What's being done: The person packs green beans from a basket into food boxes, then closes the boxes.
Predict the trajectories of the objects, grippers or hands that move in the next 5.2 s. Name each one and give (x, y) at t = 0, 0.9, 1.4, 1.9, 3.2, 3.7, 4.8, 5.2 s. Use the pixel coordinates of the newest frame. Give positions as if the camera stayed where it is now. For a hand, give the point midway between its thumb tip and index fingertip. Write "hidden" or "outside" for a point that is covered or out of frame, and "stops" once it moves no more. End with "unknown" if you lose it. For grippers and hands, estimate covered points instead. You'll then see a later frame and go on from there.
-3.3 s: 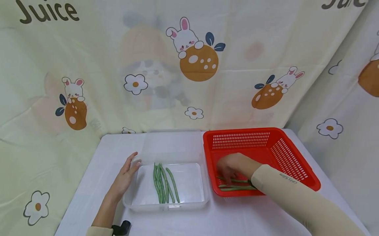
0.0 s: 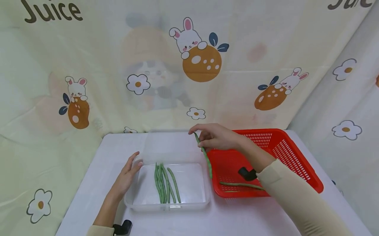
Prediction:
green bean: (206, 155) (179, 162) (169, 166) (164, 170) (168, 183) stops
right hand: (199, 140) (176, 146) (167, 151) (163, 154) (172, 167) (171, 158) (202, 141) (216, 148)

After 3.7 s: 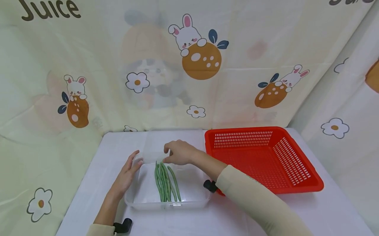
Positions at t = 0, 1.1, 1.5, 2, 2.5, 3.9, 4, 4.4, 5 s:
green bean: (244, 183) (244, 183) (244, 183) (242, 182) (237, 172) (239, 180) (239, 181) (236, 171) (212, 156)
right hand: (171, 157) (202, 139) (216, 146) (228, 179) (229, 172) (232, 179) (231, 178) (229, 163) (204, 138)

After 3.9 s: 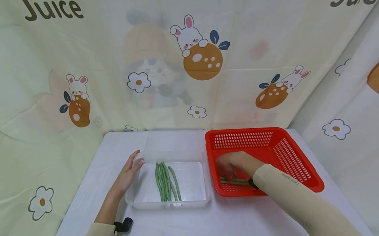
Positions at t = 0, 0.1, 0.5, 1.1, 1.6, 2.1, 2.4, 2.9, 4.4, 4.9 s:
green bean: (239, 180) (239, 181) (236, 172) (213, 156) (185, 155) (173, 163) (171, 170) (174, 181) stops
right hand: (232, 179) (231, 179) (229, 163) (205, 138) (186, 136) (174, 144) (171, 152) (175, 163) (217, 143) (227, 170)

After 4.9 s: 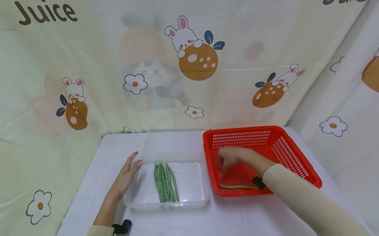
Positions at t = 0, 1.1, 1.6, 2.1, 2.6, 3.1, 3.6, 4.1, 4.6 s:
green bean: (239, 187) (231, 174) (221, 161) (189, 165) (173, 170) (173, 181) stops
right hand: (225, 170) (222, 161) (210, 146) (184, 145) (172, 150) (175, 162) (180, 167) (170, 140) (183, 130)

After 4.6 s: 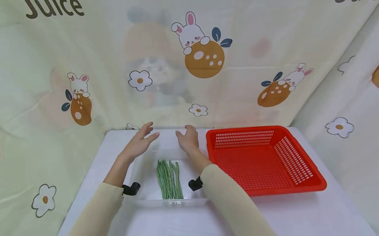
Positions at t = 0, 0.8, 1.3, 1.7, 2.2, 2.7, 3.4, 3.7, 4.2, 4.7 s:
translucent plastic box lid: (171, 140) (171, 140) (171, 135) (169, 129) (164, 126) (155, 117) (159, 150) (164, 163) (167, 175) (169, 177)
left hand: (163, 128) (160, 136) (154, 134) (152, 130) (146, 126) (127, 119) (140, 125) (144, 134) (148, 145) (149, 149)
right hand: (187, 128) (199, 133) (201, 131) (199, 124) (197, 120) (199, 109) (190, 129) (191, 136) (195, 145) (200, 146)

